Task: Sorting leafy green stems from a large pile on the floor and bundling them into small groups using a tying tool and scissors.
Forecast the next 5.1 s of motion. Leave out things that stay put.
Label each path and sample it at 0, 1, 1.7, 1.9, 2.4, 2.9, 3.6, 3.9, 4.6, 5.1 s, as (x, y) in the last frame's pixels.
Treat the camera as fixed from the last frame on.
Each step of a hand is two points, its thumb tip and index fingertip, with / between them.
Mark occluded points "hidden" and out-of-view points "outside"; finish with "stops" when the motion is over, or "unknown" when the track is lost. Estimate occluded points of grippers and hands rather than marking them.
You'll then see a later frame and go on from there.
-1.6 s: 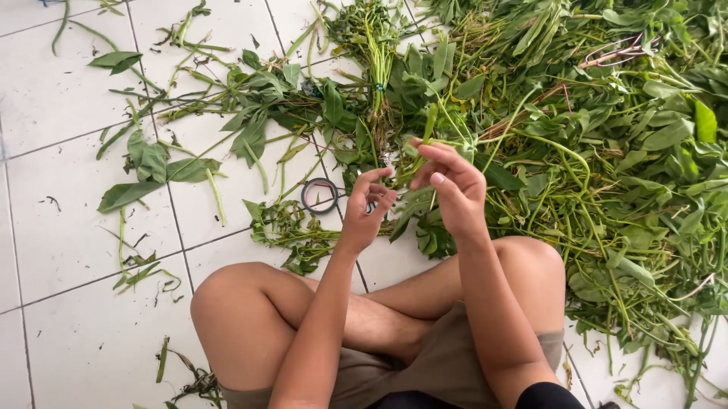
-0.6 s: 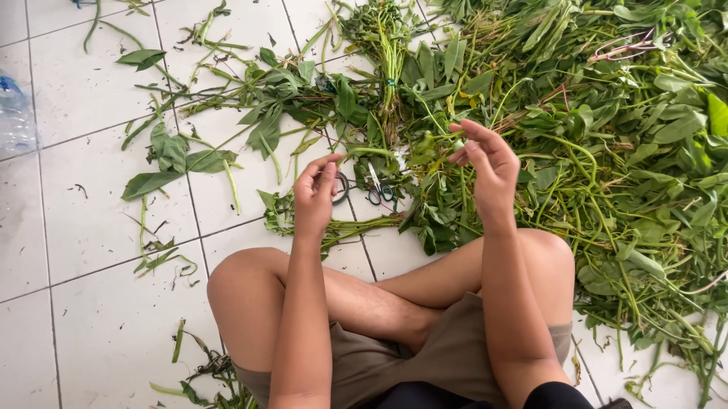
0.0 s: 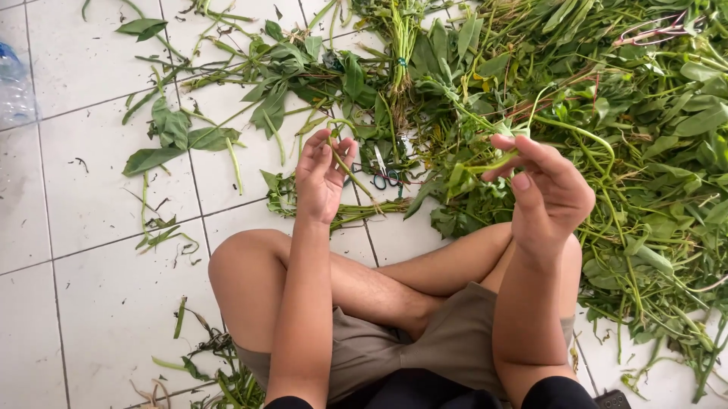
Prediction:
small bunch of leafy stems: (337, 212) (337, 212) (335, 209) (335, 207) (328, 211) (328, 212) (316, 208) (316, 208) (330, 200) (332, 206)
leafy green stem: (347, 166) (357, 192) hidden hidden hidden hidden hidden hidden hidden hidden
thin leafy green stem: hidden hidden hidden hidden (422, 123) (467, 47) (350, 173) (344, 184) hidden hidden
left hand: (326, 145)/(327, 132) (338, 169)/(318, 170) (353, 215)/(352, 202) (356, 213)/(355, 203) (367, 219)/(374, 210) (370, 212)/(373, 204) (329, 157)/(331, 151) (294, 167)/(292, 164) (369, 211)/(368, 197) (375, 211)/(375, 196)
right hand: (515, 177)/(521, 138) (381, 197)/(375, 194) (423, 184)/(422, 180) (439, 171)/(439, 169) (438, 143)/(443, 140) (509, 48)/(514, 51) (383, 190)/(378, 193) (379, 192)/(372, 189) (396, 214)/(396, 195) (423, 215)/(419, 194)

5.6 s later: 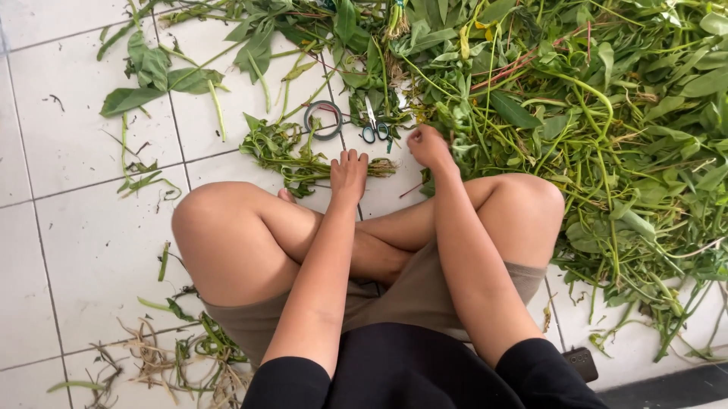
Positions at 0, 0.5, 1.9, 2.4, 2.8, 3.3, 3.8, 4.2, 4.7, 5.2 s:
green tape roll: (323, 119) (323, 119) (374, 116) (379, 90) (382, 91) (380, 95) (376, 95) (375, 95) (375, 97) (374, 102)
left hand: (360, 172)/(361, 163) (362, 171)/(350, 148) (365, 128)/(363, 117) (388, 133)/(373, 105) (388, 135)/(369, 102) (386, 132)/(366, 103) (387, 134)/(365, 112) (388, 133)/(367, 115) (397, 137)/(364, 126) (398, 136)/(381, 124)
right hand: (409, 142)/(410, 144) (368, 159)/(374, 148) (383, 150)/(390, 135) (388, 150)/(396, 135) (390, 147)/(392, 134) (392, 148)/(391, 139) (392, 141)/(398, 134) (394, 142)/(397, 147) (400, 139)/(400, 141) (394, 141)/(394, 146)

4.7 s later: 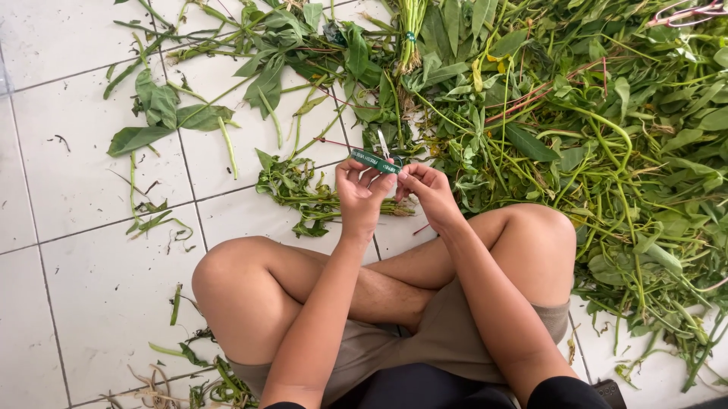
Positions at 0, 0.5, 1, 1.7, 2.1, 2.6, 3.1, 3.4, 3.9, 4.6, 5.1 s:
green tape roll: (374, 160) (373, 159) (359, 162) (379, 182) (380, 188) (384, 191) (387, 195) (388, 196) (380, 201) (406, 184) (401, 189)
left hand: (397, 177)/(363, 164) (398, 172)/(380, 159) (357, 155)/(357, 155) (366, 164)/(377, 175) (367, 164)/(375, 179) (372, 165)/(378, 182) (377, 167)/(384, 186) (378, 170)/(386, 188) (352, 200)/(351, 188) (359, 203)/(360, 200) (366, 199)/(364, 197)
right hand: (399, 175)/(400, 177) (393, 176)/(393, 181) (394, 185)/(395, 187) (389, 190)/(393, 172) (410, 190)/(391, 171) (391, 194)/(384, 179) (389, 186)/(385, 183) (389, 185)/(386, 183) (387, 201)/(386, 199) (419, 175)/(417, 170) (411, 178)/(410, 175)

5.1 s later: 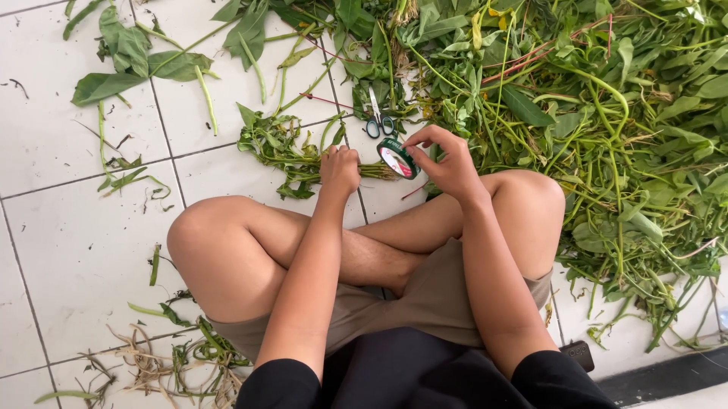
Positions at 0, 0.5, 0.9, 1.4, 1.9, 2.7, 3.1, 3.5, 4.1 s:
green tape roll: (397, 159) (387, 166) (392, 163) (390, 165) (377, 183) (378, 183) (373, 174) (370, 185) (378, 181)
left hand: (358, 169)/(356, 166) (362, 179)/(359, 160) (360, 169)/(354, 165) (362, 181)/(358, 157) (357, 168)/(357, 161) (370, 162)/(368, 155) (370, 162)/(370, 157) (370, 163)/(372, 158) (373, 159)/(374, 152)
right hand: (409, 148)/(408, 144) (396, 159)/(395, 157) (403, 155)/(400, 152) (399, 157)/(397, 155) (387, 176)/(386, 172) (381, 170)/(380, 166) stops

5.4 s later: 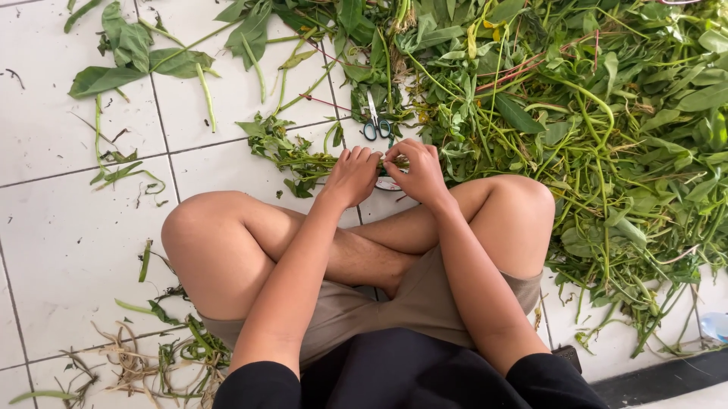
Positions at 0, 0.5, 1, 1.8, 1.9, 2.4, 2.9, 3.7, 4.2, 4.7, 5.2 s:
green tape roll: (389, 184) (388, 178) (388, 179) (391, 180) (392, 176) (382, 168) (380, 172) (394, 145) (397, 146) (385, 157) (375, 180)
small bunch of leafy stems: (320, 164) (319, 161) (319, 161) (321, 158) (321, 157) (321, 157) (313, 155) (323, 162) (324, 176) (312, 182) (309, 181)
left hand: (375, 170)/(375, 160) (373, 164)/(373, 154) (375, 162)/(374, 156) (379, 167)/(387, 148) (381, 168)/(391, 149) (373, 159)/(373, 147) (376, 148)/(368, 150) (393, 167)/(380, 168) (388, 173)/(378, 184) (373, 165)/(368, 176) (364, 147)/(365, 164)
right hand: (386, 166)/(390, 164) (387, 168)/(387, 165) (388, 163)/(389, 161) (393, 158)/(395, 155) (393, 153)/(404, 141) (417, 146)/(412, 153) (394, 155)/(386, 169) (403, 122)/(383, 132) (399, 123)/(394, 135) (390, 166)/(386, 162) (386, 221)/(383, 207)

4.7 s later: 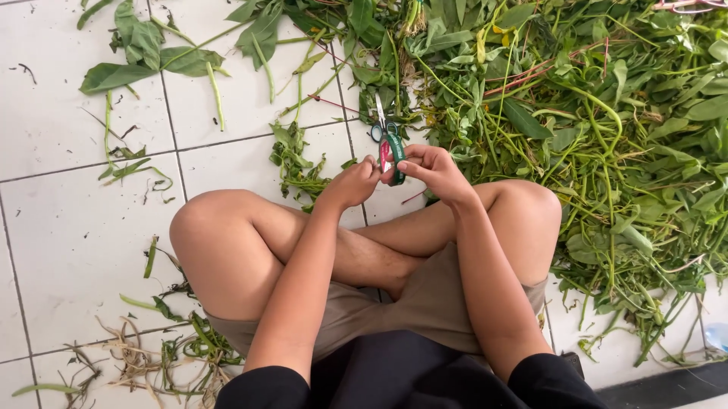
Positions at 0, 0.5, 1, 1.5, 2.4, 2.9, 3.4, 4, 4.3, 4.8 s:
green tape roll: (391, 158) (380, 181) (384, 179) (394, 172) (393, 166) (393, 176) (388, 179) (384, 186) (383, 188) (387, 196)
small scissors: (382, 123) (382, 123) (382, 123) (382, 123) (382, 123) (387, 118) (401, 125) (434, 186) (428, 181) (419, 181)
small bunch of leafy stems: (317, 183) (314, 182) (317, 171) (324, 171) (327, 170) (322, 170) (319, 168) (314, 171) (318, 172) (322, 175)
left hand: (378, 166)/(373, 177) (370, 149)/(370, 166) (382, 146)/(375, 155) (387, 147)/(376, 144) (387, 149)/(376, 142) (396, 164)/(377, 149) (393, 166)/(372, 158) (391, 183)/(374, 165) (391, 191)/(377, 167) (392, 196)/(381, 171)
right hand: (396, 167)/(392, 163) (391, 222)/(388, 208) (416, 143)/(414, 150) (384, 152)/(399, 148) (405, 136)/(403, 122) (383, 137)/(404, 134) (410, 151)/(419, 145) (461, 198)/(463, 190) (444, 194)/(453, 186) (434, 196)/(442, 186)

